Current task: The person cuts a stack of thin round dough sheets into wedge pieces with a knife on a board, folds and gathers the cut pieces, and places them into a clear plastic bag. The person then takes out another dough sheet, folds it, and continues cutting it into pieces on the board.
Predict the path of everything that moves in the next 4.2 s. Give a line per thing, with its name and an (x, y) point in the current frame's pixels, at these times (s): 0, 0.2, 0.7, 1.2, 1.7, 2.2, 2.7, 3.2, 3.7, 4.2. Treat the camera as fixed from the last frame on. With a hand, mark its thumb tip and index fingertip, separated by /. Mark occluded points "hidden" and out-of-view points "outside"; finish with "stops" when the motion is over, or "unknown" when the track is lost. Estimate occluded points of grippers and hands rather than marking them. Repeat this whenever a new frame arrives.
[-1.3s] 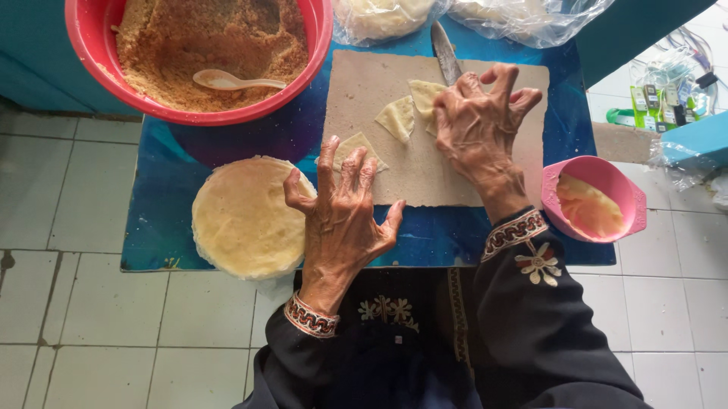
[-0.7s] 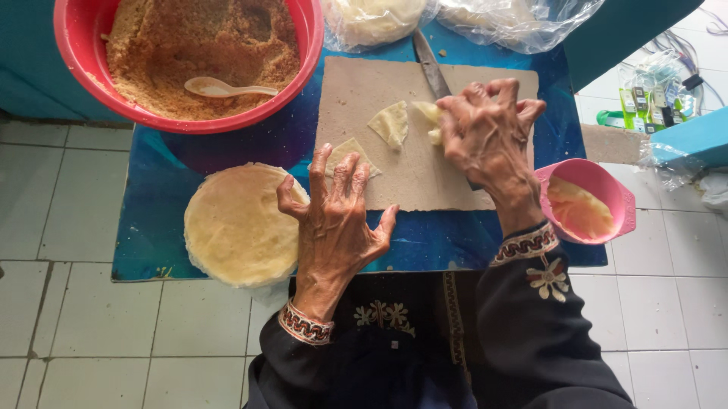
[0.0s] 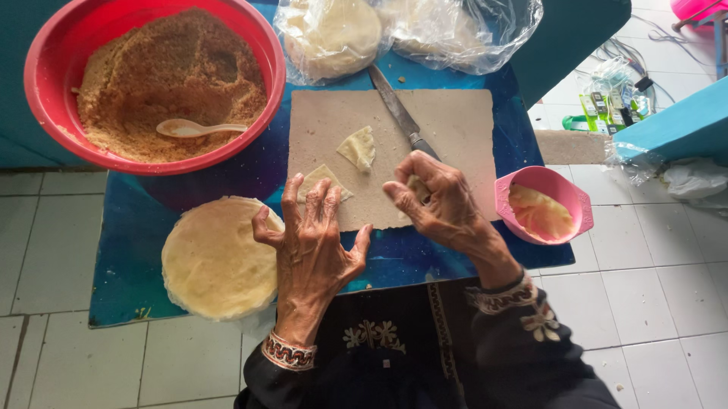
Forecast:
pale folded dough wedge: (358, 148) (358, 148) (358, 148) (358, 148) (358, 148) (358, 148) (357, 149) (323, 176) (336, 167) (350, 157)
flat triangular dough wedge: (322, 185) (322, 185) (322, 185) (322, 185) (322, 185) (322, 185) (322, 185) (329, 192) (342, 179) (354, 165)
clear plastic bag of dough pieces: (461, 30) (461, 30) (457, 25) (458, 37) (465, 35) (465, 54) stops
left hand: (368, 232)/(335, 191) (367, 232)/(336, 193) (370, 232)/(337, 191) (368, 234)/(336, 192) (371, 232)/(337, 191) (373, 230)/(340, 192) (367, 225)/(328, 179) (351, 215)/(305, 172) stops
right hand: (394, 183)/(400, 178) (452, 132)/(443, 124) (462, 29)/(472, 29) (465, 47)/(453, 58) (456, 20)/(456, 26) (382, 136)/(381, 130) (376, 145)/(375, 140) (331, 176)/(316, 159) (326, 182)/(325, 169) (369, 160)/(372, 150)

